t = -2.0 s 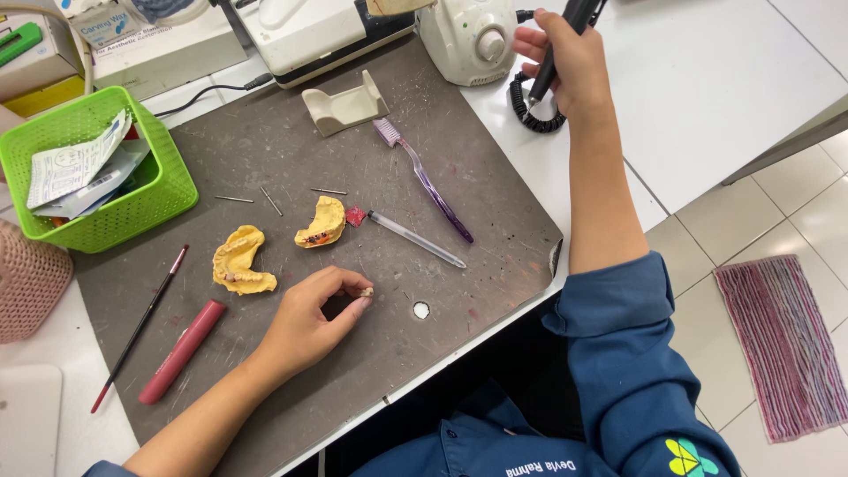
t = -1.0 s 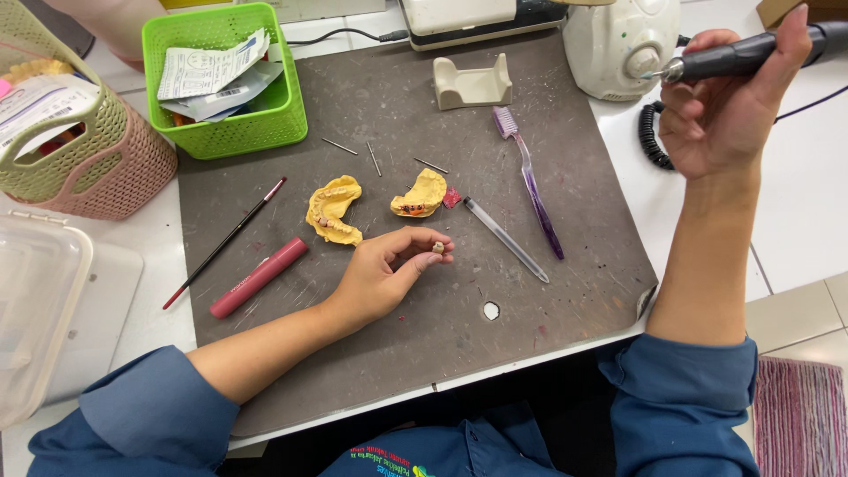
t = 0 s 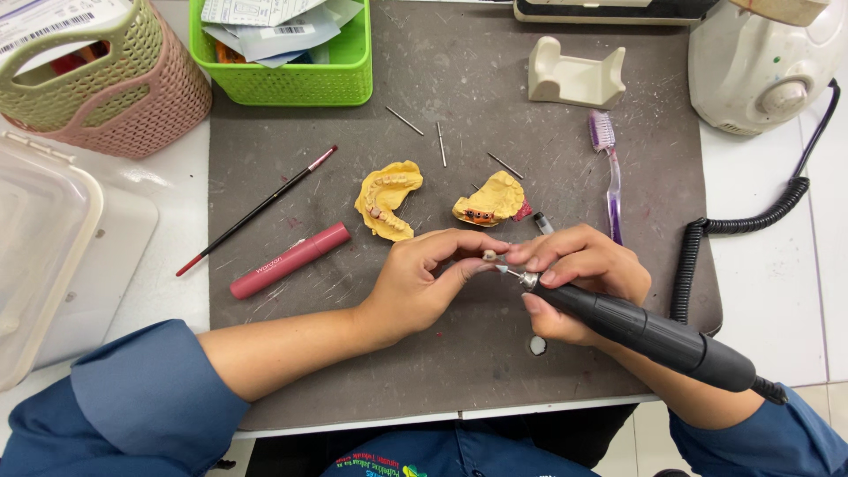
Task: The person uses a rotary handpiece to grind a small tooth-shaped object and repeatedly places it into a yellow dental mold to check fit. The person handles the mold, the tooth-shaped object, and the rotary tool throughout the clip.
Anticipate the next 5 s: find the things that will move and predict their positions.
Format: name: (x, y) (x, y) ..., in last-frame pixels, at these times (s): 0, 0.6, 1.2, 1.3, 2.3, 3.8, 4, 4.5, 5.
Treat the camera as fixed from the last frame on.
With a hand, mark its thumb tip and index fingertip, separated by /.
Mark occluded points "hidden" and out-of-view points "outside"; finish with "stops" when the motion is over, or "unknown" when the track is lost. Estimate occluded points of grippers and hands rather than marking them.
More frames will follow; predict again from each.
black rotary handpiece: (636, 330) (620, 334) (615, 332) (617, 330) (619, 328) (618, 320) (619, 320) (619, 326) (617, 328)
left hand: (480, 265)/(496, 247) (479, 260)/(499, 244) (477, 259)/(497, 243) (476, 261)/(496, 244) (476, 262)/(486, 247) (478, 262)/(470, 251) stops
right hand: (526, 293)/(547, 270) (509, 280)/(526, 264) (506, 278)/(523, 260) (504, 279)/(521, 262) (506, 283)/(521, 267) (504, 282)/(519, 264) (504, 282)/(521, 266) stops

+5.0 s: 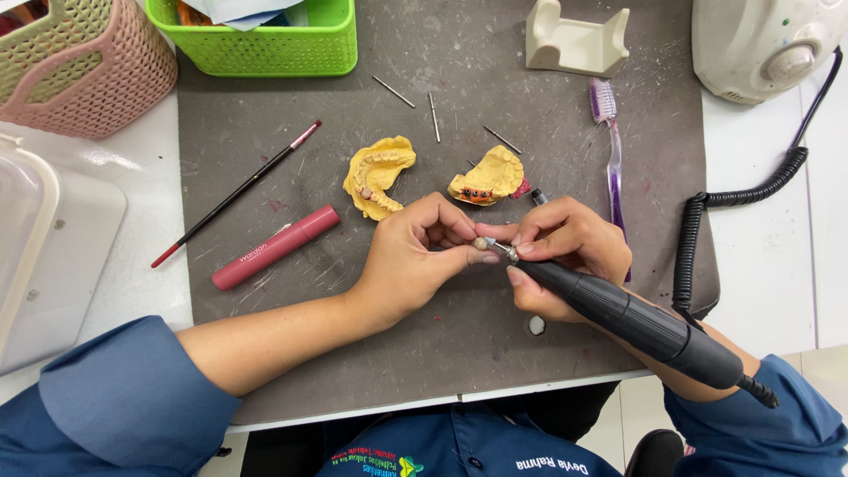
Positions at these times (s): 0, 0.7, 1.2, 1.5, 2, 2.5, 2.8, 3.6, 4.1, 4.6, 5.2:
small tooth-shaped dental piece: (480, 244) (480, 241) (478, 240) (476, 240) (476, 242) (476, 241) (475, 240) (477, 241) (476, 239) (466, 232) (469, 233)
left hand: (480, 249)/(466, 237) (484, 250)/(470, 238) (476, 246)/(468, 235) (473, 243)/(465, 234) (472, 246)/(465, 236) (472, 243)/(465, 236) (474, 242)/(467, 235) (475, 243)/(466, 238) (476, 242)/(462, 232) (478, 237)/(454, 216) (481, 244)/(459, 229)

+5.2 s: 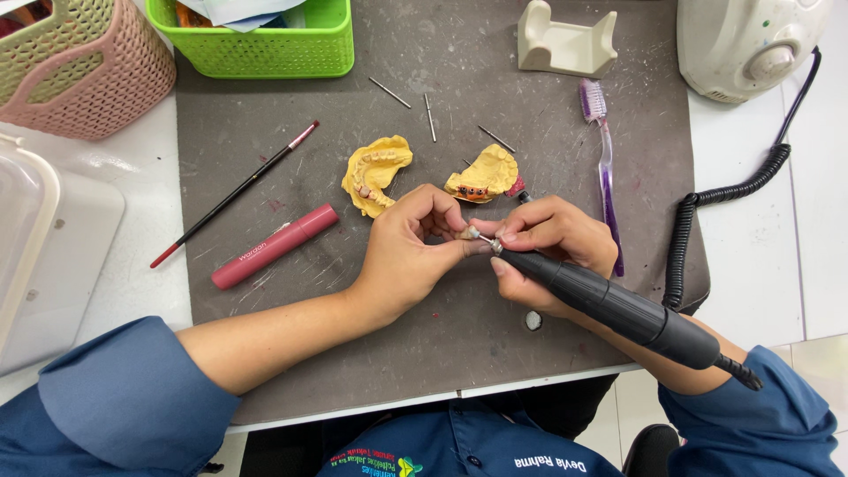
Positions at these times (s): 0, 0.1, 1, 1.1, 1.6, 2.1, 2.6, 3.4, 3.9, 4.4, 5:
black rotary handpiece: (606, 301) (605, 304) (608, 298) (607, 301) (625, 289) (623, 280) (616, 288) (616, 290) (612, 298) (612, 301) (615, 293)
left hand: (478, 243)/(456, 230) (480, 244)/(458, 230) (483, 245)/(460, 233) (483, 243)/(461, 231) (477, 232)/(469, 217) (470, 231)/(469, 215) (466, 231)/(464, 217) stops
right hand: (496, 259)/(511, 243) (495, 256)/(513, 240) (497, 257)/(514, 240) (498, 254)/(515, 236) (511, 250)/(529, 232) (505, 249)/(520, 230) (498, 248)/(513, 234) stops

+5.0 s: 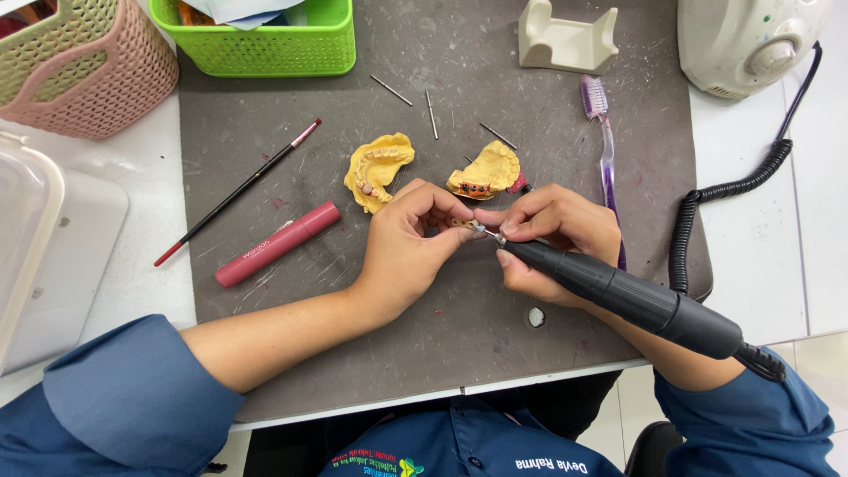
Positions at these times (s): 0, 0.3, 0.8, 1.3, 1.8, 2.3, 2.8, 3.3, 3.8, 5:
black rotary handpiece: (619, 291) (618, 291) (619, 276) (616, 287) (613, 294) (613, 290) (611, 292) (608, 296) (761, 149) (640, 69)
small tooth-shaped dental piece: (464, 224) (463, 224) (474, 221) (472, 224) (471, 223) (474, 223) (475, 224) (473, 224) (461, 201) (473, 173)
left hand: (474, 231)/(466, 221) (471, 229)/(464, 221) (480, 231)/(472, 217) (476, 229)/(466, 218) (475, 228)/(466, 217) (478, 229)/(471, 215) (477, 229)/(468, 217) (475, 228)/(467, 215) (464, 212)/(477, 202) (470, 180)/(477, 167)
right hand: (502, 249)/(517, 235) (502, 250)/(515, 234) (506, 242)/(524, 224) (501, 249)/(517, 234) (500, 249)/(520, 235) (502, 248)/(519, 232) (502, 246)/(521, 231) (499, 247)/(518, 231) (678, 88)/(680, 95) (576, 38)/(557, 47)

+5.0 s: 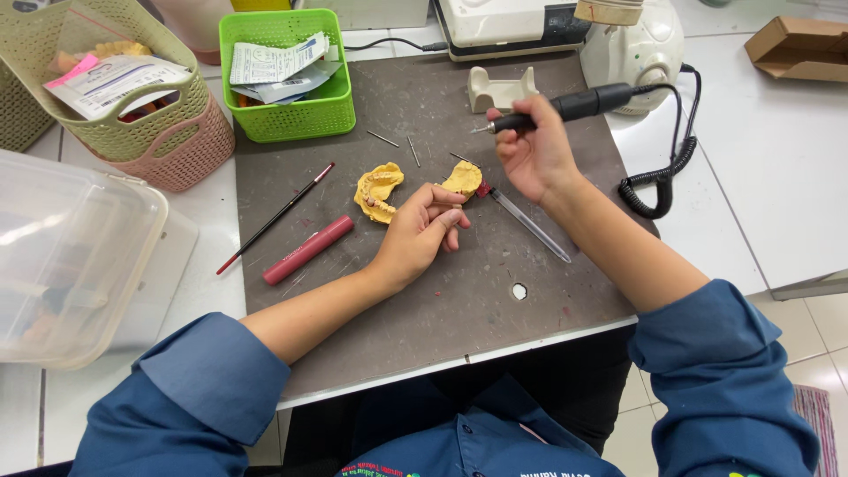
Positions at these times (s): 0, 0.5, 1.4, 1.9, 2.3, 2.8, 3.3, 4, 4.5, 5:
black rotary handpiece: (560, 109) (511, 66) (497, 76) stops
small tooth-shaped dental piece: (457, 207) (465, 208) (458, 222) (433, 201) (440, 212) (452, 230) (445, 202) (447, 209) (443, 202) (453, 202)
left hand: (456, 212)/(460, 202) (462, 216)/(458, 185) (457, 230)/(464, 216) (430, 209)/(435, 194) (436, 224)/(441, 206) (450, 238)/(449, 198) (423, 210)/(434, 194) (431, 216)/(437, 207) (428, 210)/(435, 192) (447, 227)/(446, 194)
right hand: (515, 99)/(504, 107) (483, 23)/(453, 64) (652, 43)/(692, 58) (719, 45)/(692, 57) (635, 82)/(651, 83) (472, 245)/(455, 226) (462, 209)/(455, 196) (463, 217)/(456, 204) (459, 218)/(449, 186) (468, 219)/(468, 182)

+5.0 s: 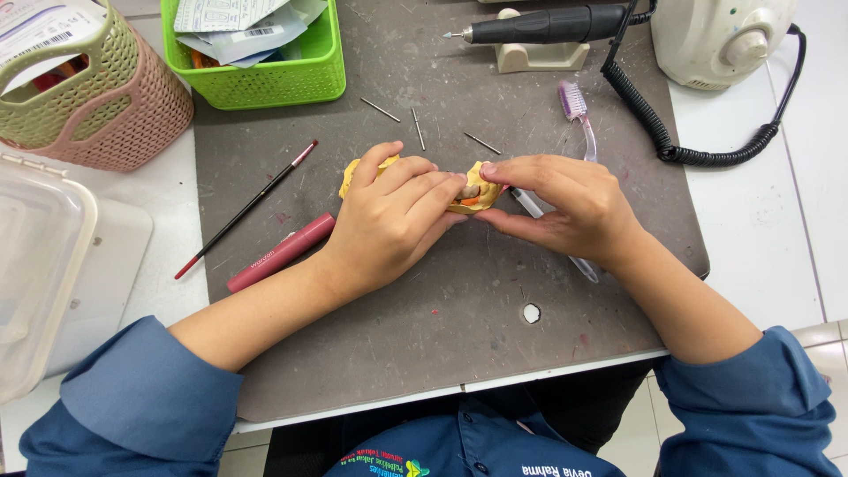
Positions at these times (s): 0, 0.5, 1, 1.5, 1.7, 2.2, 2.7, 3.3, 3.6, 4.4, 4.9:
small tooth-shaped dental piece: (469, 191) (473, 189) (471, 189) (471, 187) (466, 189) (473, 194) (471, 192) (472, 190) (468, 193) (457, 200) (451, 205)
smaller yellow dental mold: (474, 188) (477, 185) (474, 186) (471, 181) (468, 182) (471, 186) (469, 185) (469, 187) (469, 185) (461, 182) (454, 188)
left hand: (459, 218)/(461, 182) (457, 217)/(467, 181) (455, 216)/(466, 180) (451, 210)/(464, 177) (453, 211)/(457, 180) (459, 214)/(464, 183) (458, 214)/(461, 181) (462, 217)/(460, 184) (461, 215)/(462, 172) (448, 213)/(463, 189) (451, 227)/(446, 208)
right hand: (486, 212)/(490, 170) (485, 210)/(493, 168) (480, 211)/(486, 170) (482, 207)/(482, 172) (482, 209)/(483, 175) (485, 211)/(485, 178) (483, 211)/(481, 176) (478, 210)/(480, 171) (480, 209)/(484, 178) (491, 210)/(489, 180) (498, 178)/(499, 155)

